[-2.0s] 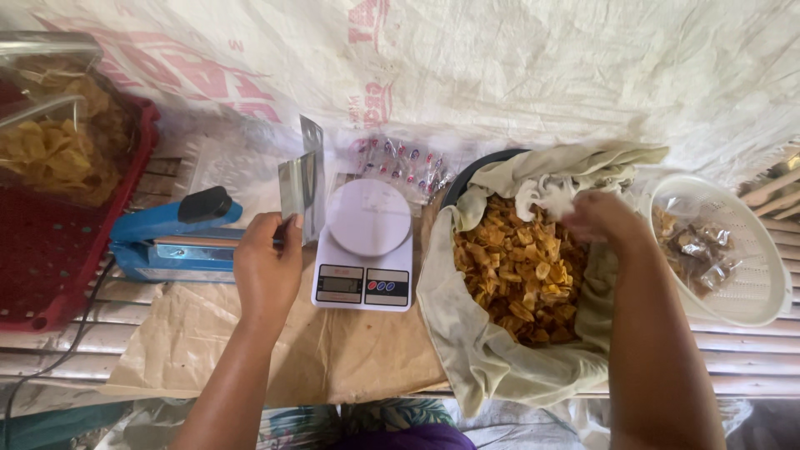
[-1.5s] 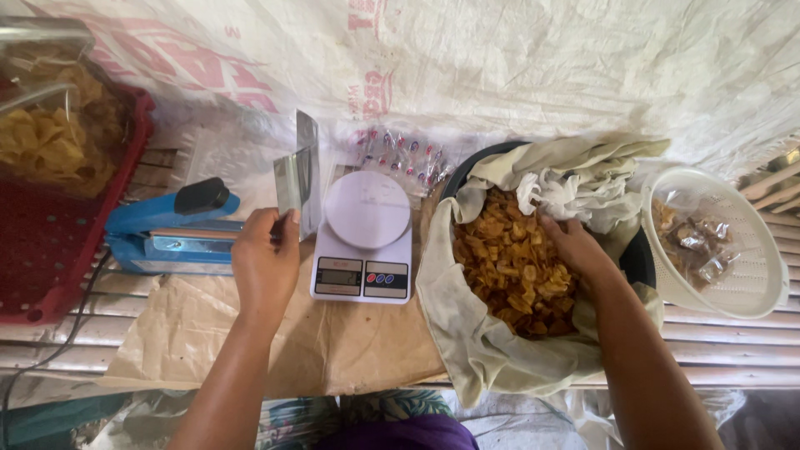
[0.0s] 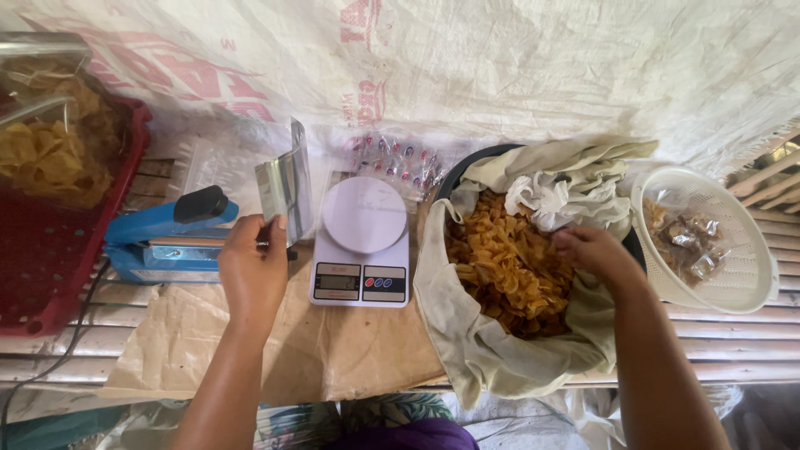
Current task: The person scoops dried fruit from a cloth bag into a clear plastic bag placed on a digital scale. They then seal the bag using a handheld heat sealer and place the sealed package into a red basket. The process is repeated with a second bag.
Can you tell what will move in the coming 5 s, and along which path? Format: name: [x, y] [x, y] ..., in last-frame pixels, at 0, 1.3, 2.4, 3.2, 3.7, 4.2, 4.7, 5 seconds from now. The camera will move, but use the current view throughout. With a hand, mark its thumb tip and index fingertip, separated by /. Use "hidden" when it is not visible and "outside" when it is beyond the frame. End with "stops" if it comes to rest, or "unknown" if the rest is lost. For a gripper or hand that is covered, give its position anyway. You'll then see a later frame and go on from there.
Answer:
silver foil pouch: [286, 188] [294, 184] [292, 187] [213, 135] [201, 182] stops
small clear plastic bag: hidden hidden hidden hidden [313, 152] [321, 184] [306, 205] [333, 215]
left hand: [283, 219]/[273, 225] [296, 221]/[287, 226] [293, 222]/[283, 228] [294, 187]/[269, 166] [230, 156]/[222, 144] [336, 210]/[314, 183] [323, 217]/[328, 217] [340, 232]/[339, 234]
right hand: [557, 233]/[551, 234] [515, 256]/[514, 242] [529, 281]/[523, 265] [284, 118]/[273, 87] [321, 154]/[339, 140] [340, 162]/[337, 152] [336, 223]/[330, 203] [338, 229]/[340, 209]

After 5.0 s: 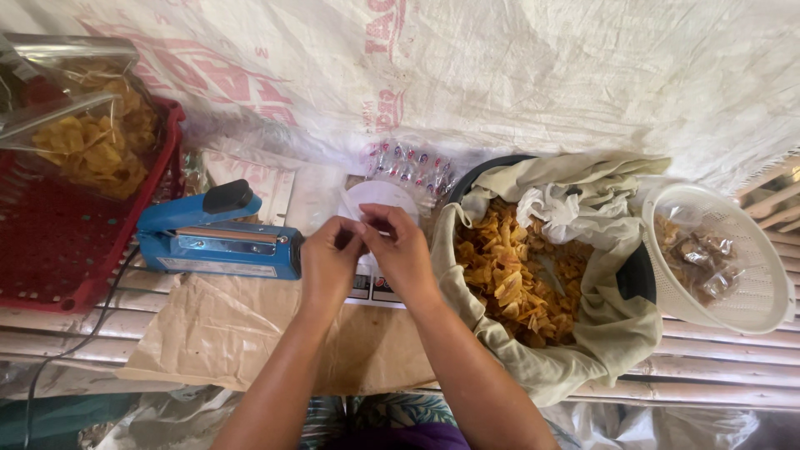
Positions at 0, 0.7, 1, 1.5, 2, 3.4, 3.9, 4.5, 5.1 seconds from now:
small clear plastic bag: [356, 215] [356, 223] [363, 227] [372, 217] [399, 212] [394, 217] [380, 231] [375, 235] [368, 244]
left hand: [362, 231]/[361, 233] [364, 239]/[366, 241] [366, 238]/[373, 241] [399, 228]/[403, 230] [406, 240]/[399, 245] [339, 234]/[345, 231] [374, 262]/[373, 257] [381, 266]/[373, 249] [374, 276]/[370, 272]
right hand: [361, 228]/[364, 210] [366, 242]/[364, 230] [381, 244]/[373, 229] [407, 232]/[396, 215] [422, 183]/[410, 185] [449, 224]/[446, 197] [380, 260]/[389, 236] [387, 271]/[388, 240] [389, 282]/[381, 262]

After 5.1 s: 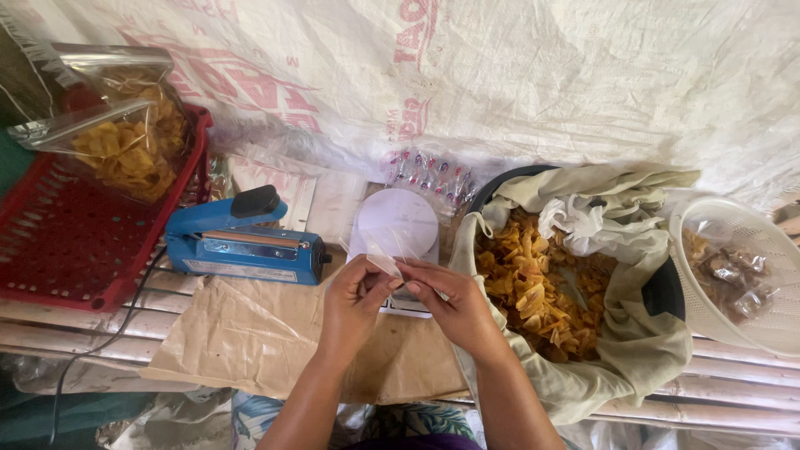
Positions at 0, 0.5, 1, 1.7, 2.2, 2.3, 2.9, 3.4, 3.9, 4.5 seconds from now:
small clear plastic bag: [390, 246] [392, 243] [392, 242] [405, 234] [409, 228] [409, 226] [415, 243] [430, 240] [450, 240] [455, 241]
left hand: [395, 278]/[391, 274] [395, 278]/[392, 278] [395, 278]/[395, 278] [377, 278]/[386, 262] [350, 248]/[344, 243] [348, 249]/[345, 246] [355, 240]/[359, 250] [370, 223]/[368, 230] [360, 239]/[376, 239] [399, 253]/[392, 232]
right hand: [410, 284]/[402, 265] [407, 289]/[403, 275] [407, 289]/[403, 276] [429, 261]/[427, 244] [470, 245]/[496, 229] [468, 244]/[480, 235] [487, 248]/[489, 238] [500, 246]/[498, 239] [532, 247]/[523, 228] [534, 242]/[530, 235]

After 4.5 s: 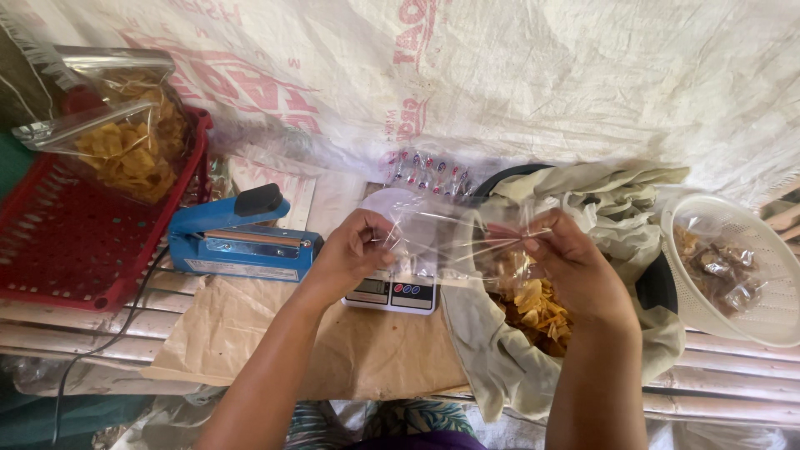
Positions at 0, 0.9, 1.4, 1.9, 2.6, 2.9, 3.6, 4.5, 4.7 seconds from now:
small clear plastic bag: [450, 240] [441, 241] [444, 248] [448, 257] [448, 255] [441, 250] [442, 241] [463, 250] [450, 237]
left hand: [395, 253]/[388, 232] [452, 293]/[460, 194] [442, 289]/[452, 205] [458, 313]/[454, 216] [460, 309]/[450, 214] [454, 297]/[439, 208] [458, 287]/[437, 196] [480, 299]/[462, 203] [465, 281]/[445, 188]
right hand: [528, 241]/[524, 233] [452, 240]/[436, 224] [540, 278]/[547, 263] [546, 286]/[548, 276] [513, 230]/[512, 217] [521, 287]/[529, 273] [522, 220]/[519, 210] [531, 229]/[532, 227] [525, 270]/[541, 269]

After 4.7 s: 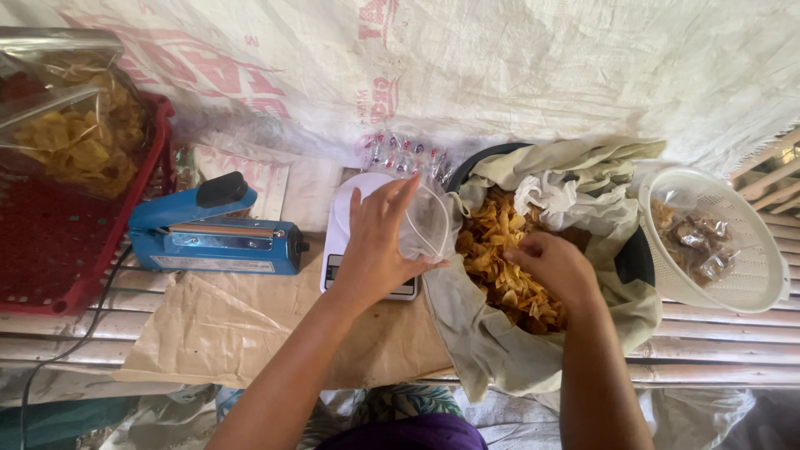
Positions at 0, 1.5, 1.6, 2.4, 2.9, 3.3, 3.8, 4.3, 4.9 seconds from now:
small clear plastic bag: [425, 225] [432, 233] [436, 237] [438, 238] [420, 224] [432, 237] [424, 232] [451, 251] [432, 236]
left hand: [443, 269]/[417, 174] [449, 277]/[426, 187] [451, 279]/[431, 191] [455, 283]/[436, 193] [441, 266]/[412, 174] [451, 280]/[429, 193] [444, 275]/[415, 182] [464, 298]/[452, 207] [449, 280]/[421, 188]
right hand: [505, 254]/[521, 251] [513, 244]/[521, 240] [527, 222]/[530, 219] [507, 237]/[509, 233] [512, 280]/[521, 269] [524, 253]/[527, 253] [524, 279]/[535, 273] [508, 227]/[501, 214] [510, 223]/[510, 223]

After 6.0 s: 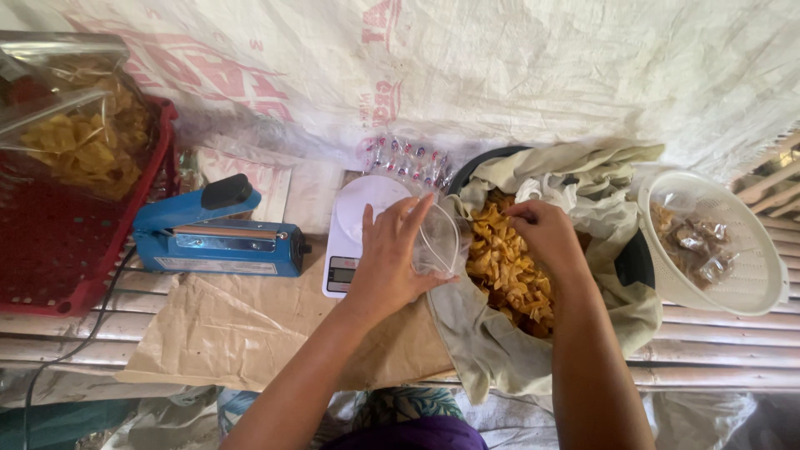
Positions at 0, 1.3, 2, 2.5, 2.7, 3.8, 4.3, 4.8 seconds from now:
right hand: [512, 221]/[510, 213] [494, 218]/[504, 210] [499, 229]/[512, 233] [501, 232]/[500, 225] [491, 263]/[488, 251] [491, 228]/[489, 225] [488, 258]/[488, 248] [482, 244]/[480, 235]

